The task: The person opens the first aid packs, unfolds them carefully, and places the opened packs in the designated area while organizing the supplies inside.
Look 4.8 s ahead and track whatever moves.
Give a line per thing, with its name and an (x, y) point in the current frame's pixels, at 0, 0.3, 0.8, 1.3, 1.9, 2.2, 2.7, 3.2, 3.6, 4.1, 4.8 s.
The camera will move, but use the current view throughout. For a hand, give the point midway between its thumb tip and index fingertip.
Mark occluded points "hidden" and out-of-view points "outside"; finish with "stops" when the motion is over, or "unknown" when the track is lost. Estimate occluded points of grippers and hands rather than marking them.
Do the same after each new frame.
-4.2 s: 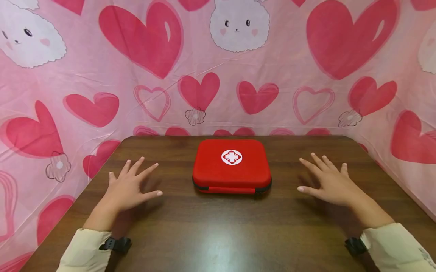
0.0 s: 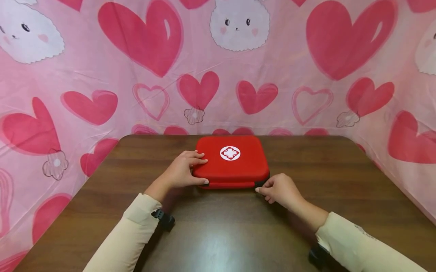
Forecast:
right hand: (260, 196) (259, 194) (259, 194) (256, 191) (261, 193) (265, 191) (268, 191) (271, 186) (274, 185) (278, 173) (273, 172)

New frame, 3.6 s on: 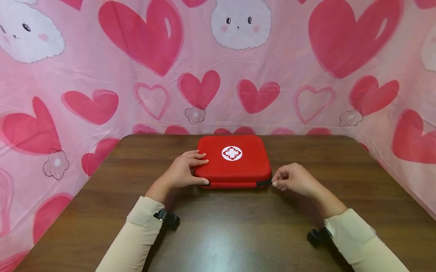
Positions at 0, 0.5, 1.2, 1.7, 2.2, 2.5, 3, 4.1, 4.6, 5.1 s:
left hand: (208, 172) (207, 172) (202, 167) (194, 156) (205, 155) (206, 155) (207, 155) (207, 155) (211, 154) (211, 157)
right hand: (276, 185) (280, 173) (275, 172) (265, 182) (262, 188) (263, 187) (264, 186) (277, 176) (278, 171) (272, 175)

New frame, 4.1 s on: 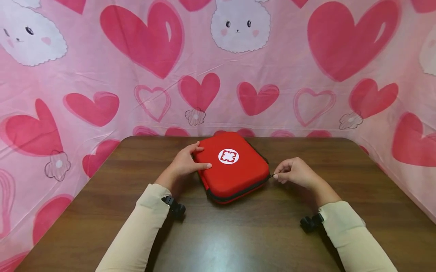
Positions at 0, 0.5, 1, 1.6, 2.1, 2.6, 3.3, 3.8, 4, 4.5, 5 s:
left hand: (207, 156) (211, 155) (210, 159) (218, 175) (218, 176) (218, 177) (199, 169) (208, 168) stops
right hand: (276, 178) (277, 173) (272, 177) (272, 178) (271, 175) (270, 168) (260, 181) (259, 181) (260, 178) (267, 165) (268, 165)

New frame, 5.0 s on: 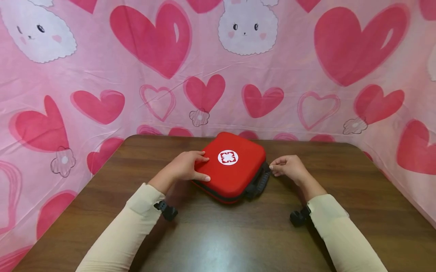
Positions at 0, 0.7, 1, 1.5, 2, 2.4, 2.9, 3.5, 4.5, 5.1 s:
left hand: (209, 169) (200, 161) (210, 166) (210, 166) (208, 165) (207, 161) (209, 162) (210, 163) (206, 159) (211, 159)
right hand: (272, 168) (268, 180) (267, 181) (273, 179) (277, 175) (276, 177) (271, 183) (275, 173) (281, 172) (270, 179)

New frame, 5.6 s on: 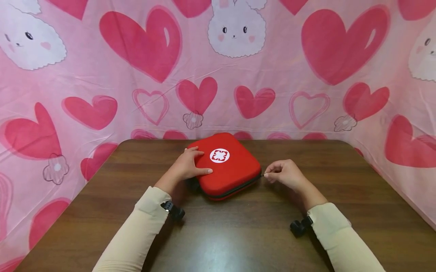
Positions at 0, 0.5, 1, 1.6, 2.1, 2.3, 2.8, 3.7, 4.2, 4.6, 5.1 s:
red first aid case: (221, 165) (223, 165) (225, 166) (223, 165) (222, 165) (222, 166) (223, 166) (221, 162) (225, 159) (226, 161) (234, 161)
left hand: (207, 162) (208, 162) (210, 162) (199, 161) (191, 162) (190, 164) (195, 169) (197, 155) (219, 140) (233, 135) (225, 135)
right hand: (266, 178) (267, 172) (265, 171) (262, 178) (258, 166) (254, 165) (248, 172) (249, 171) (248, 168) (236, 152) (256, 147)

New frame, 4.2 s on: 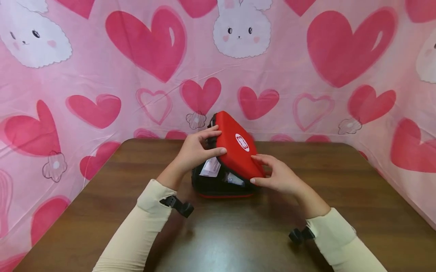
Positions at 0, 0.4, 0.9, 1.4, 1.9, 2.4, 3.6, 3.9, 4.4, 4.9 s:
red first aid case: (228, 159) (230, 161) (238, 161) (248, 160) (254, 163) (254, 165) (255, 170) stops
left hand: (223, 140) (238, 135) (229, 135) (207, 148) (190, 162) (185, 164) (188, 166) (191, 164) (196, 165) (194, 167)
right hand: (252, 169) (240, 152) (261, 147) (291, 146) (312, 156) (317, 166) (323, 183) (321, 172) (293, 161) (257, 160)

